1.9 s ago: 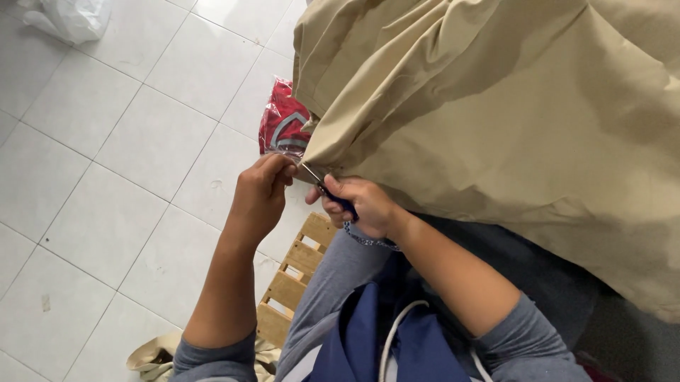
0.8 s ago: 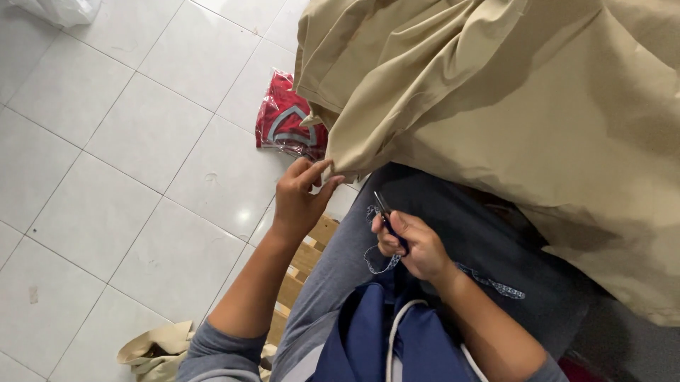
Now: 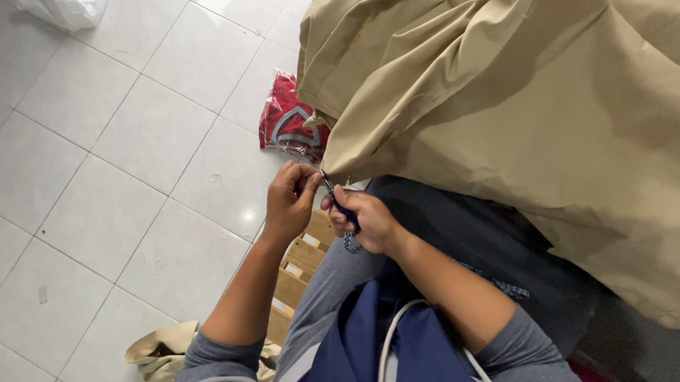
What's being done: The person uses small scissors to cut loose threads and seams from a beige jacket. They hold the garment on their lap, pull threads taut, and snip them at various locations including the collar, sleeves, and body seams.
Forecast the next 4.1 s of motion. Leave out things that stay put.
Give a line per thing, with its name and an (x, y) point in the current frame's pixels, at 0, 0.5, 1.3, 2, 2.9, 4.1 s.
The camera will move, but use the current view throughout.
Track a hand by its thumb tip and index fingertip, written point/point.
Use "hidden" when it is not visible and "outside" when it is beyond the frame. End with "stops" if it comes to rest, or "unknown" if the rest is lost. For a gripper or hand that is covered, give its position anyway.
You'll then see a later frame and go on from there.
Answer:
beige jacket: (499, 106) (499, 111) (506, 115) (499, 113) (502, 111) (528, 114)
small blue scissors with patterned cord: (337, 198) (392, 231) (399, 230) (368, 210) (383, 236) (399, 193)
left hand: (319, 173)/(317, 181) (207, 223)/(185, 190) (352, 179)/(350, 178) (348, 195)/(345, 192) (223, 221)/(220, 196) (387, 133)/(389, 137)
right hand: (337, 185)/(327, 204) (386, 209)/(373, 220) (391, 211)/(380, 219) (364, 204)/(358, 218) (376, 222)/(366, 235) (406, 188)/(380, 187)

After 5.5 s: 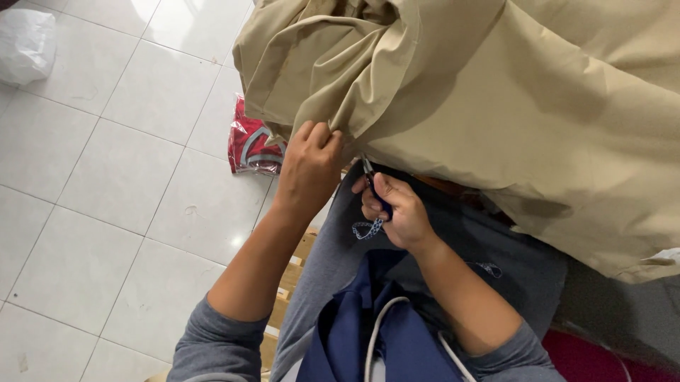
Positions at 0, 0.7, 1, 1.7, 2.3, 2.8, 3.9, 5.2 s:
beige jacket: (473, 101) (468, 98) (468, 98) (472, 94) (481, 98) (483, 99) stops
small blue scissors with patterned cord: (375, 187) (364, 176) (400, 194) (398, 131) (450, 144) (453, 132) (381, 156) (452, 68)
left hand: (337, 142)/(339, 141) (327, 160)/(327, 167) (181, 217)/(188, 214) (227, 199)/(203, 153) (361, 108)/(365, 107) (382, 96)/(402, 91) (365, 111)/(356, 94) (264, 151)/(225, 106)
right hand: (376, 174)/(355, 187) (366, 165)/(351, 185) (402, 183)/(382, 194) (364, 135)/(373, 125) (408, 130)/(414, 130) (425, 115)/(425, 121) (390, 142)/(359, 156) (406, 71)/(422, 64)

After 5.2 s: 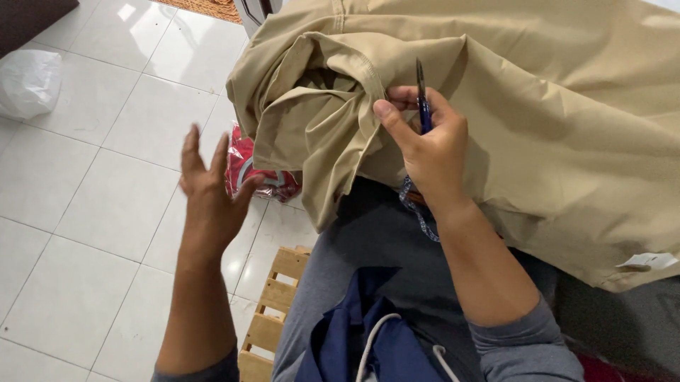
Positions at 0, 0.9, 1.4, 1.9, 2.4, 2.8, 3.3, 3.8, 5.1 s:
beige jacket: (459, 127) (460, 131) (445, 139) (445, 139) (445, 139) (487, 134) (490, 145) (486, 132) (529, 142)
small blue scissors with patterned cord: (423, 102) (431, 234) (353, 277) (379, 274) (477, 246) (630, 205) (674, 214) (604, 207) outside
left hand: (259, 179)/(222, 140) (351, 156)/(350, 170) (343, 282)/(346, 276) (266, 254)/(268, 255) (265, 218)/(240, 191) (329, 154)/(314, 107) (307, 261)/(320, 229) (300, 117)/(277, 113) (476, 204)/(483, 194)
right hand: (383, 106)/(397, 99) (393, 227)/(400, 231) (342, 273)/(338, 266) (347, 279)/(349, 257) (470, 228)/(460, 218) (594, 190)/(644, 165) outside/(677, 208) (572, 189)/(573, 172) outside

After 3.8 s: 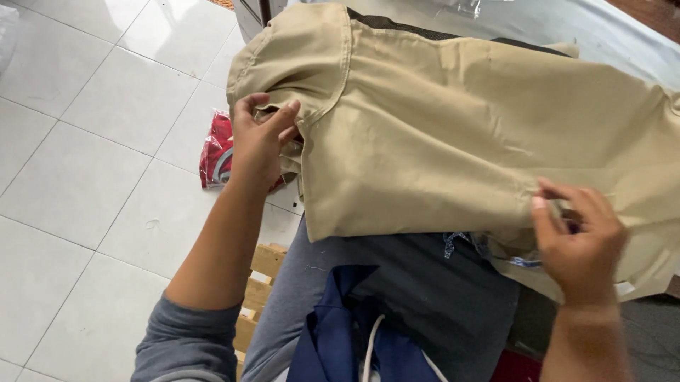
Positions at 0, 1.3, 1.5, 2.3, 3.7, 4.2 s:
beige jacket: (473, 138) (507, 152) (496, 149) (501, 143) (516, 167) (501, 171)
small blue scissors with patterned cord: (568, 218) (635, 262) outside (584, 146) hidden (551, 177)
left hand: (292, 105)/(267, 99) (453, 208)/(460, 199) (436, 234)/(451, 216) (329, 163)/(339, 155) (410, 128)/(421, 105) (427, 157)/(420, 81)
right hand: (542, 199)/(544, 184) outside/(679, 224) outside (610, 159)/(576, 129) unknown

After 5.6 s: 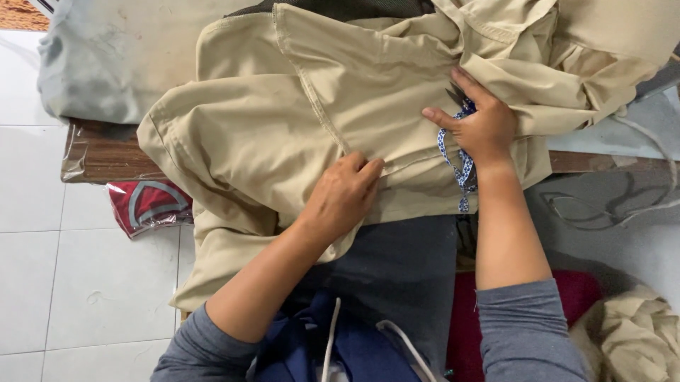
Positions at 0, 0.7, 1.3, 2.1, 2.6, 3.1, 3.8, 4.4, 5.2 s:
small blue scissors with patterned cord: (463, 103) (463, 102) (468, 115) (392, 199) (390, 198) (424, 192) (404, 187) (417, 197) (431, 164)
left hand: (372, 177)/(374, 173) (379, 167)/(374, 169) (374, 152)/(375, 158) (392, 159)/(383, 159) (391, 162)/(381, 165) (392, 162)/(382, 163) (393, 162)/(388, 162) (390, 157)/(387, 161) (380, 179)/(382, 173)
right hand: (426, 110)/(454, 71) (427, 109)/(455, 71) (444, 107)/(465, 97) (403, 186)/(376, 201) (404, 185)/(383, 202) (417, 192)/(413, 183) (396, 189)/(411, 181) (404, 196)/(417, 190) (419, 163)/(432, 154)

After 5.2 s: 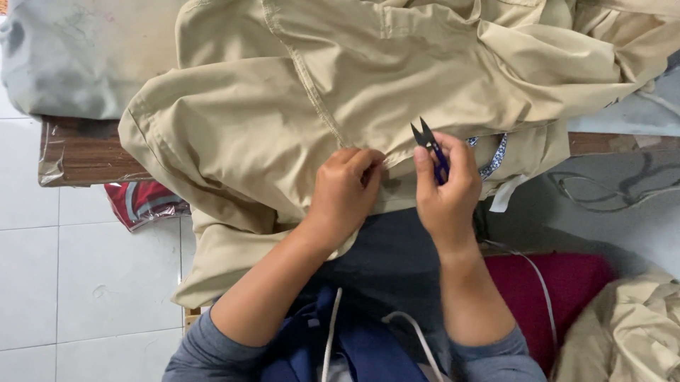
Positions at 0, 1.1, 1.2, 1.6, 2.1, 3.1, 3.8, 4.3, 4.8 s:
beige jacket: (374, 98) (368, 106) (368, 106) (368, 106) (368, 106) (408, 76) (418, 72) (415, 95) (382, 126)
small blue scissors with patterned cord: (431, 149) (400, 126) (399, 125) (407, 120) (422, 172) outside (393, 225) (436, 228) (427, 272)
left hand: (378, 165)/(380, 159) (310, 167)/(330, 166) (264, 172)/(284, 175) (26, 266)/(11, 268) (160, 208)/(122, 188) unknown
right hand: (418, 147)/(433, 137) (385, 129)/(396, 117) (385, 129)/(395, 117) (394, 122)/(400, 113) (418, 175)/(418, 164) outside (367, 218)/(371, 211) (416, 220)/(435, 203) (393, 269)/(410, 221)

